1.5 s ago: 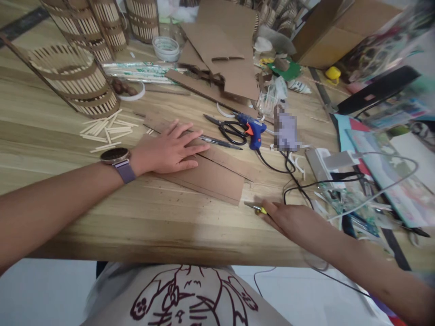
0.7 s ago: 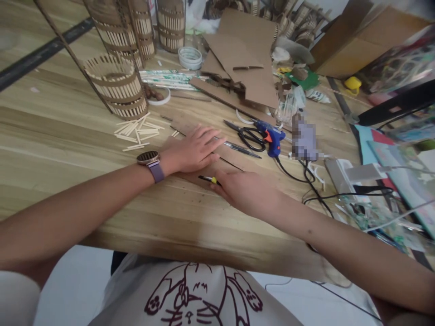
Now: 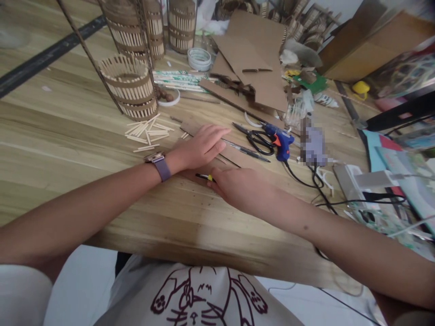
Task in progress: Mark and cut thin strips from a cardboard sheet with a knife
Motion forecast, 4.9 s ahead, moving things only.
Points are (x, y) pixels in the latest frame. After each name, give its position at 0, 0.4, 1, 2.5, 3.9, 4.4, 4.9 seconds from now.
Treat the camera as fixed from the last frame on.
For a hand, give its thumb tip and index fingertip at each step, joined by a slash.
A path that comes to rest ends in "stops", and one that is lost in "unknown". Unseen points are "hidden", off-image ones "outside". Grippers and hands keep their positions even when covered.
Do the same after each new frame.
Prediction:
yellow and black utility knife: (212, 179) (212, 180) (207, 178) (218, 182) (228, 187) (262, 197) (219, 180)
wide rectangular cardboard piece: (205, 172) (205, 172) (204, 171) (212, 174) (215, 174) (221, 177) (216, 171)
left hand: (224, 144)/(231, 133) (224, 144)/(231, 133) (224, 144)/(232, 133) (221, 153)/(227, 139) stops
right hand: (210, 181)/(217, 182) (211, 181)/(216, 182) (224, 179)/(217, 186) (224, 182)/(225, 187) (232, 190)/(233, 193) (259, 199)/(249, 193) (216, 183)/(220, 183)

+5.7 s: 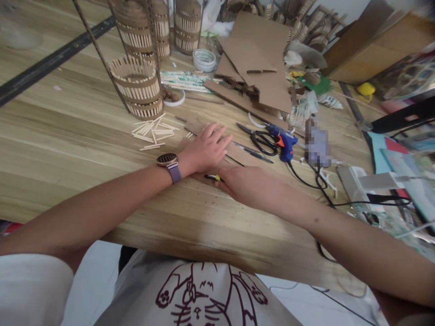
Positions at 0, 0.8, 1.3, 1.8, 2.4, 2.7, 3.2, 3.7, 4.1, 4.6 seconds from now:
yellow and black utility knife: (220, 178) (253, 198) (278, 210) (305, 217) (240, 192) (216, 189) (214, 188) (212, 188) (215, 190) (227, 189)
wide rectangular cardboard piece: (219, 170) (225, 174) (227, 175) (227, 176) (226, 176) (227, 173) (227, 170) (227, 169) (231, 170) (231, 174)
left hand: (225, 151)/(230, 137) (225, 152)/(230, 139) (225, 152)/(229, 138) (224, 151)/(228, 136) (214, 153)/(219, 135) (214, 166)/(219, 147) (215, 167)/(219, 148) (215, 168)/(223, 153) (215, 172)/(226, 160) (215, 172)/(226, 160)
right hand: (218, 181)/(219, 181) (257, 198)/(251, 197) (285, 211)/(279, 208) (299, 216)/(303, 220) (239, 195)/(242, 193) (219, 189)/(219, 185) (225, 185)/(218, 184) (233, 179)/(220, 187) (240, 181)/(226, 187) (246, 182)/(235, 189)

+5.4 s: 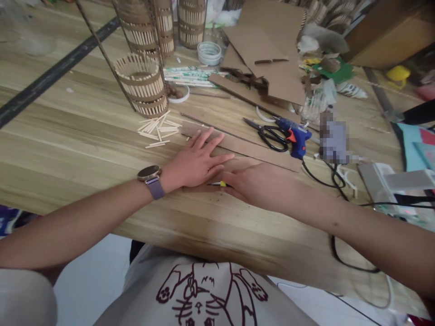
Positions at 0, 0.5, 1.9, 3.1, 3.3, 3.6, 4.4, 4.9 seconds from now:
yellow and black utility knife: (224, 184) (220, 185) (242, 184) (202, 186) (204, 187) (209, 188) (212, 186) (204, 184)
wide rectangular cardboard piece: (237, 170) (235, 169) (234, 175) (232, 165) (232, 164) (235, 166) (233, 166) (233, 162)
right hand: (225, 187)/(229, 184) (229, 182)/(226, 182) (240, 186)/(242, 185) (224, 179)/(216, 180) (227, 177)/(219, 180) (234, 178)/(223, 182) (216, 189)/(221, 186) (213, 181)/(212, 177)

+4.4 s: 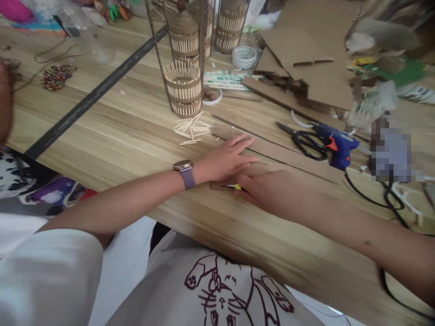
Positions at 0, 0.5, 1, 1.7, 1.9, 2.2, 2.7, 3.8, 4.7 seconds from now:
yellow and black utility knife: (239, 187) (231, 185) (233, 187) (260, 190) (254, 190) (228, 186) (227, 185) (250, 186) (225, 186)
right hand: (243, 191)/(247, 189) (240, 183)/(239, 179) (258, 181)/(249, 188) (267, 190)/(267, 193) (252, 190)/(257, 190) (237, 184)/(241, 183) (237, 184)/(242, 186) (253, 188)/(255, 190) (251, 181)/(242, 187)

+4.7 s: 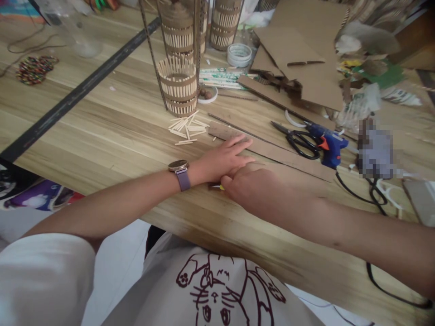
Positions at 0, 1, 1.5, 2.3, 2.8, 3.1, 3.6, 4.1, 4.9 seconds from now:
yellow and black utility knife: (223, 187) (288, 152) (302, 160) stops
wide rectangular cardboard piece: (265, 168) (262, 185) (257, 186) (262, 171) (265, 177) (276, 180) (278, 191) (236, 204) (233, 166)
left hand: (239, 165)/(251, 163) (242, 167)/(252, 165) (229, 203)/(241, 178) (239, 157)/(227, 158) (250, 162)/(229, 158) (245, 174)/(227, 177) (231, 181)/(212, 175) (251, 203)/(257, 188) (220, 166)/(230, 159)
right hand: (249, 181)/(239, 187) (285, 154)/(283, 141) (281, 215)/(278, 183) (303, 173)/(291, 171) (300, 176)/(292, 171) (314, 192)/(308, 185) (334, 210)/(326, 202) (274, 216)/(282, 227) (286, 178)/(288, 172)

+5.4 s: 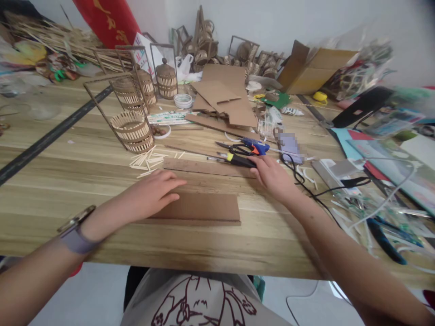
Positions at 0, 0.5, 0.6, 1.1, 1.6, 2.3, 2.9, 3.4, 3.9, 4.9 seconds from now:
yellow and black utility knife: (241, 161) (261, 184) (258, 187) (259, 200) (261, 199) (256, 202) (259, 205) (262, 207) (260, 202) (260, 210)
wide rectangular cardboard piece: (187, 207) (185, 209) (185, 208) (185, 208) (183, 196) (183, 193) stops
left hand: (179, 193)/(186, 185) (199, 229)/(207, 213) (198, 228)/(206, 214) (199, 224)/(206, 212) (196, 210)/(207, 199) (188, 202)/(211, 202) (196, 202)/(215, 200) (201, 206)/(217, 200) (202, 205)/(209, 197) (202, 205)/(209, 199)
right hand: (250, 168)/(246, 159) (263, 186)/(257, 192) (261, 191)/(255, 194) (260, 200)/(263, 213) (263, 211)/(253, 193) (265, 209)/(247, 196) (269, 214)/(253, 199) (272, 218)/(255, 202) (271, 210)/(254, 197) (271, 221)/(257, 206)

